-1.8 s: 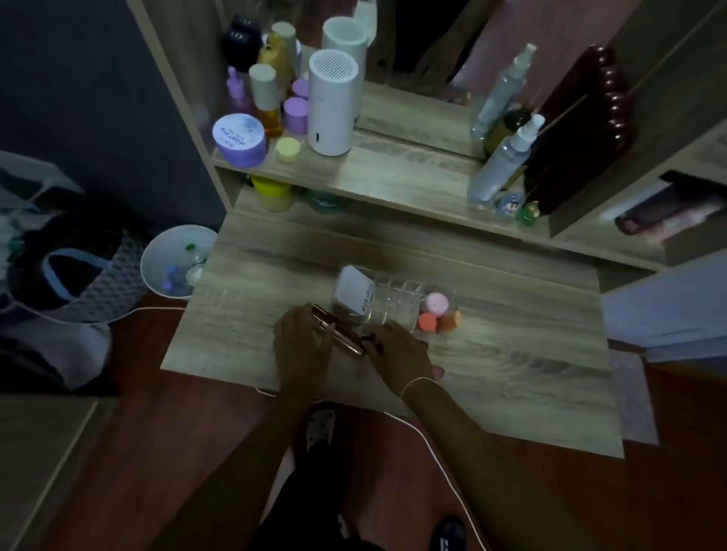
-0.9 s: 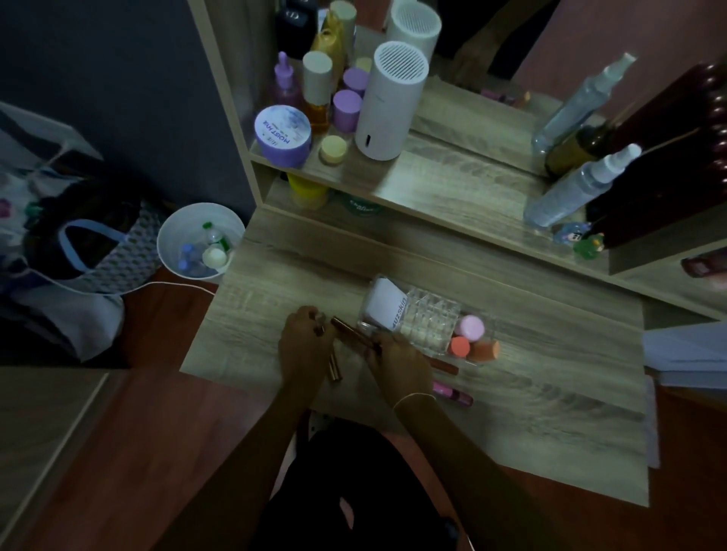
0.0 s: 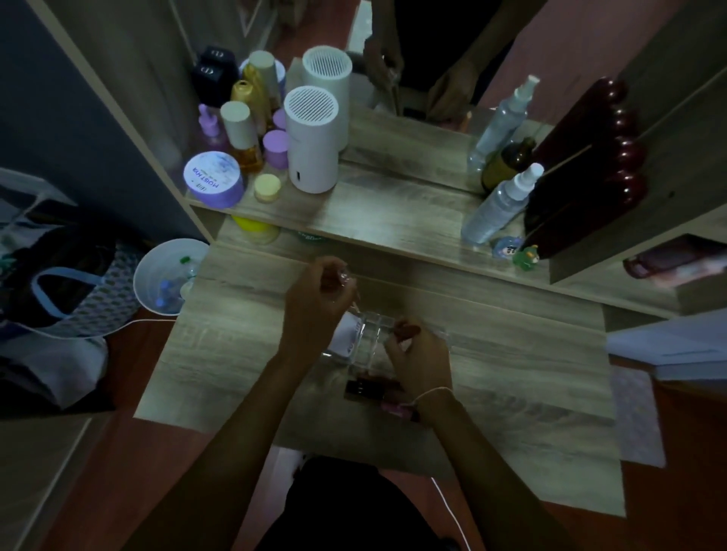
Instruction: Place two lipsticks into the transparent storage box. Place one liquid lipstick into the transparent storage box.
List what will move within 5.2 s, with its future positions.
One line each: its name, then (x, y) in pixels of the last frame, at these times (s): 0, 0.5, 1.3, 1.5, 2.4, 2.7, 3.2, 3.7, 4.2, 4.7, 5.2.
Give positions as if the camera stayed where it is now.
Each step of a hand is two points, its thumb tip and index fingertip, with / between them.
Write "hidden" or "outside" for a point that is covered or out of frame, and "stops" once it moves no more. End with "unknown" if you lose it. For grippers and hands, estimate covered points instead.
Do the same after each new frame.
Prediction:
rose-gold lipstick with silver top: (349, 294) (376, 316) (379, 320) stops
pink liquid lipstick: (399, 410) (399, 410) (399, 410) (399, 410) (399, 410) (399, 410) (399, 410) (412, 421) (387, 406) (370, 381) (366, 364)
long brown liquid lipstick: (384, 382) (384, 382) (384, 382) (384, 382) (384, 382) (384, 382) (384, 382) (393, 387) (401, 395) (405, 392) (422, 399)
left hand: (349, 285)/(344, 267) (383, 319)/(385, 302) (381, 326)/(382, 305) (379, 325)/(379, 303) (375, 348)/(369, 315) (366, 390)/(366, 360) (381, 434)/(390, 415) (394, 429)/(397, 422) (368, 422)/(373, 401) (359, 388)/(363, 376) (370, 376)/(373, 358)
right hand: (388, 337)/(392, 333) (387, 330)/(391, 328) (384, 333)/(391, 333) (383, 331)/(390, 328) (395, 354)/(406, 320) (424, 368)/(430, 350) (430, 410)/(427, 396) (419, 401)/(415, 387) (422, 415)/(429, 413) (417, 406)/(418, 384) (414, 416)/(423, 402)

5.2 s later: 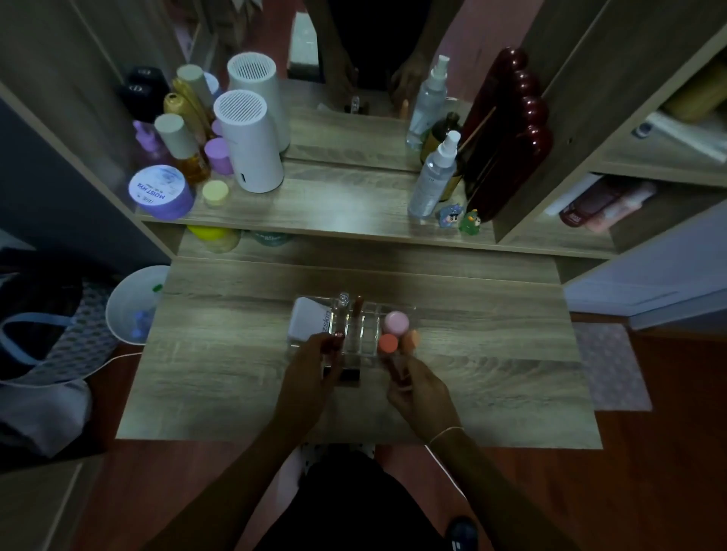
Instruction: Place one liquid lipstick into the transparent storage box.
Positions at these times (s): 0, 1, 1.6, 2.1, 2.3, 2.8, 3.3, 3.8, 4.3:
pink liquid lipstick: (335, 344) (328, 318) (334, 318) stops
long brown liquid lipstick: (394, 369) (414, 294) (402, 299) (383, 303) (378, 303) (377, 303) (369, 306) stops
black rectangular lipstick: (344, 376) (344, 376) (344, 376) (344, 376) (344, 376) (344, 376) (344, 376) (339, 375) (359, 349)
left hand: (342, 356)/(341, 337) (336, 323)/(332, 309) (339, 327)/(336, 313) (341, 326)/(335, 316) (335, 331)/(329, 323) (353, 371)/(353, 357) (334, 377)/(337, 351) (300, 372)/(283, 336) (301, 382)/(286, 349)
right hand: (392, 388)/(398, 373) (406, 315)/(401, 305) (407, 306)/(410, 296) (374, 308)/(373, 299) (370, 310)/(371, 301) (368, 313)/(372, 300) (385, 335)/(384, 328) (347, 380)/(342, 362) (356, 359)/(365, 346)

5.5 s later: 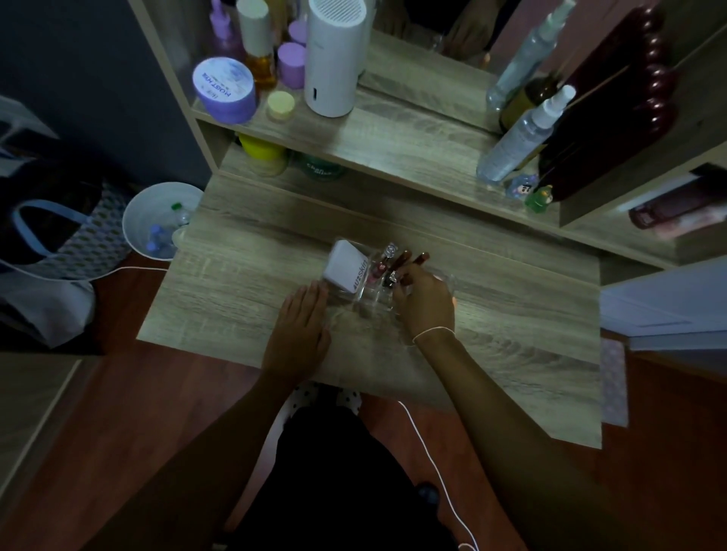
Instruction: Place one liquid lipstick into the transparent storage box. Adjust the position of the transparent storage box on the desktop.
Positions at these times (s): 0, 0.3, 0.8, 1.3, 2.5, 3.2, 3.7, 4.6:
transparent storage box: (386, 285) (386, 285) (386, 285) (396, 285) (387, 285) (388, 285) (404, 284) (491, 291)
left hand: (329, 327)/(321, 293) (324, 311)/(311, 278) (379, 276)/(366, 264) (381, 270)/(370, 247) (320, 265)/(321, 261) (320, 306)/(318, 271) (341, 303)/(336, 266) (436, 305)/(429, 277)
right hand: (397, 284)/(397, 276) (397, 285)/(397, 274) (404, 282)/(400, 273) (426, 271)/(436, 249) (447, 318)/(446, 308) (426, 329)/(442, 315) (448, 323)/(458, 316) (535, 334)/(538, 325)

